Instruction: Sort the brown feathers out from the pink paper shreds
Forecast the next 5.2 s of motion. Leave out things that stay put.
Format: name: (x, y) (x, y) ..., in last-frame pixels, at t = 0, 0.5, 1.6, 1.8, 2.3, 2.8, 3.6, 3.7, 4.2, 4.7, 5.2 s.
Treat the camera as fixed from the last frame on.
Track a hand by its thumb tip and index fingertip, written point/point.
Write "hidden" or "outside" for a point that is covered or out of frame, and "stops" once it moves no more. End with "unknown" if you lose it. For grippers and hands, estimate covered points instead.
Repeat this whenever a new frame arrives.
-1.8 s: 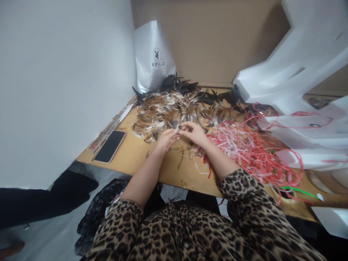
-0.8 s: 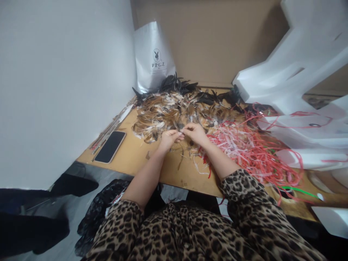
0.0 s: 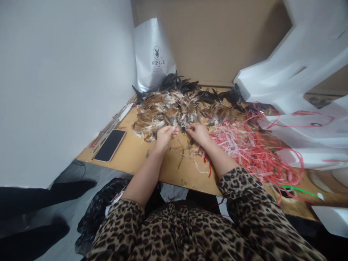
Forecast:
bunch of brown feathers: (171, 118) (171, 118) (167, 119) (166, 118) (174, 120) (174, 120) (178, 123) (178, 123) (173, 120) (172, 120) (176, 122)
small brown feather: hidden hidden hidden hidden hidden hidden hidden hidden hidden (183, 144) (183, 126)
left hand: (176, 127)/(176, 129) (176, 127)/(176, 129) (172, 127)/(173, 126) (171, 126)/(172, 126) (178, 130)/(177, 130) (177, 129)/(177, 129) (181, 131)/(180, 132) (182, 132)/(181, 132) (177, 128)/(176, 130) (175, 127)/(174, 129) (177, 131)/(178, 130)
right hand: (187, 130)/(188, 130) (187, 127)/(186, 129) (186, 128)/(185, 128) (190, 122)/(190, 117) (182, 127)/(183, 129) (183, 127)/(188, 130) (182, 129)/(185, 130) (182, 129)/(185, 131) (185, 139)/(187, 139) (186, 147)/(187, 148) (185, 129)/(185, 128)

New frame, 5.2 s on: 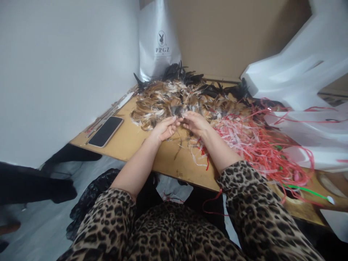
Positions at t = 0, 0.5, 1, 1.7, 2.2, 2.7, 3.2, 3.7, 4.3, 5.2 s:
right hand: (184, 115)/(185, 116) (182, 117)/(182, 117) (180, 116)/(183, 117) (182, 115)/(183, 116) (190, 118)/(193, 120) (192, 115)/(189, 114) (191, 112)/(186, 111) (189, 111)/(186, 109) (180, 112)/(184, 116) (178, 116)/(181, 116)

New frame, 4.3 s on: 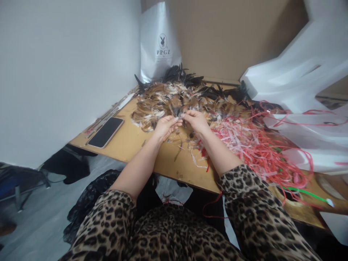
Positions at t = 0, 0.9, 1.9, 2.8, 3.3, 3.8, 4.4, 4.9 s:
bunch of brown feathers: (177, 109) (177, 110) (167, 107) (174, 110) (175, 111) (172, 108) (175, 110) (177, 111)
small brown feather: hidden hidden (177, 130) (181, 115) (181, 114) (183, 113) (181, 112) hidden
left hand: (179, 119)/(178, 120) (180, 120)/(179, 122) (172, 115)/(171, 116) (177, 119)/(177, 119) (178, 120)/(178, 121) (175, 118)/(176, 118) (178, 120)/(178, 119) (180, 122)/(180, 123)
right hand: (181, 114)/(185, 118) (179, 117)/(181, 118) (180, 131)/(177, 130) (184, 115)/(185, 116) (183, 114)/(184, 115) (181, 118)/(182, 121) stops

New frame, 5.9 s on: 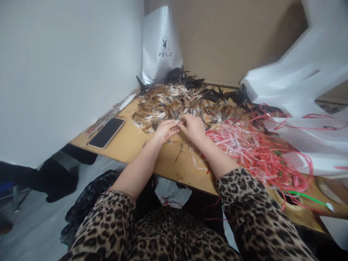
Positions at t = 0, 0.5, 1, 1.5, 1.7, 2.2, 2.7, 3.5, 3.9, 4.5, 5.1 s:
bunch of brown feathers: (176, 113) (175, 113) (177, 113) (178, 113) (174, 112) (172, 111) (171, 111) (167, 110) (166, 109) (163, 108) (163, 107)
left hand: (179, 122)/(180, 122) (180, 122)/(181, 122) (180, 122)/(180, 124) (183, 124)/(182, 127) (178, 120)/(178, 123) (175, 118)/(175, 120) (175, 118)/(175, 120) (171, 116)/(171, 118) (171, 115)/(171, 117) stops
right hand: (180, 124)/(181, 120) (179, 124)/(181, 121) (180, 120)/(180, 121) (179, 119)/(184, 123) (185, 115)/(185, 118) (185, 124)/(186, 125) (185, 121)/(185, 118) (186, 125)/(188, 127) (189, 111)/(191, 118) (174, 137)/(178, 134) (185, 121)/(185, 122)

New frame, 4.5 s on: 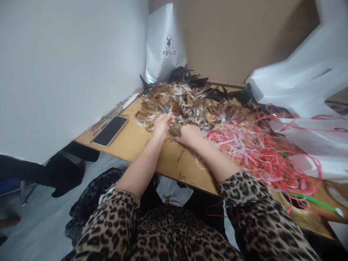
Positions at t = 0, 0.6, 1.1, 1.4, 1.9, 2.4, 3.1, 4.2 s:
bunch of brown feathers: (166, 107) (167, 106) (167, 107) (167, 107) (176, 109) (178, 110) (179, 111) (174, 109)
brown feather: hidden hidden hidden (177, 129) (189, 120) (187, 114) (185, 113) hidden
left hand: (172, 113)/(172, 115) (172, 113)/(172, 115) (172, 113)/(172, 114) (172, 113)/(172, 114) (180, 118)/(180, 119) (181, 120)/(181, 119) (183, 121)/(184, 121) (177, 116)/(177, 118)
right hand: (177, 136)/(181, 134) (189, 121)/(188, 121) (183, 128)/(182, 125) (180, 132)/(178, 131) (193, 119)/(194, 120) (192, 117)/(191, 117) (187, 115)/(189, 117) (188, 125)/(191, 128)

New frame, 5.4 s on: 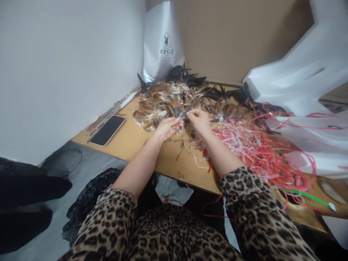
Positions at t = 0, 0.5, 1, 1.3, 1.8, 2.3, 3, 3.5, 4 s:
brown feather: hidden hidden hidden hidden hidden hidden (183, 122) (187, 110) (185, 110)
right hand: (187, 113)/(188, 116) (182, 117)/(186, 119) (184, 115)/(187, 118) (182, 116)/(185, 119) (184, 116)/(188, 119) (188, 114)/(188, 116) (184, 123)/(184, 125) (189, 111)/(189, 115) (187, 113)/(187, 115)

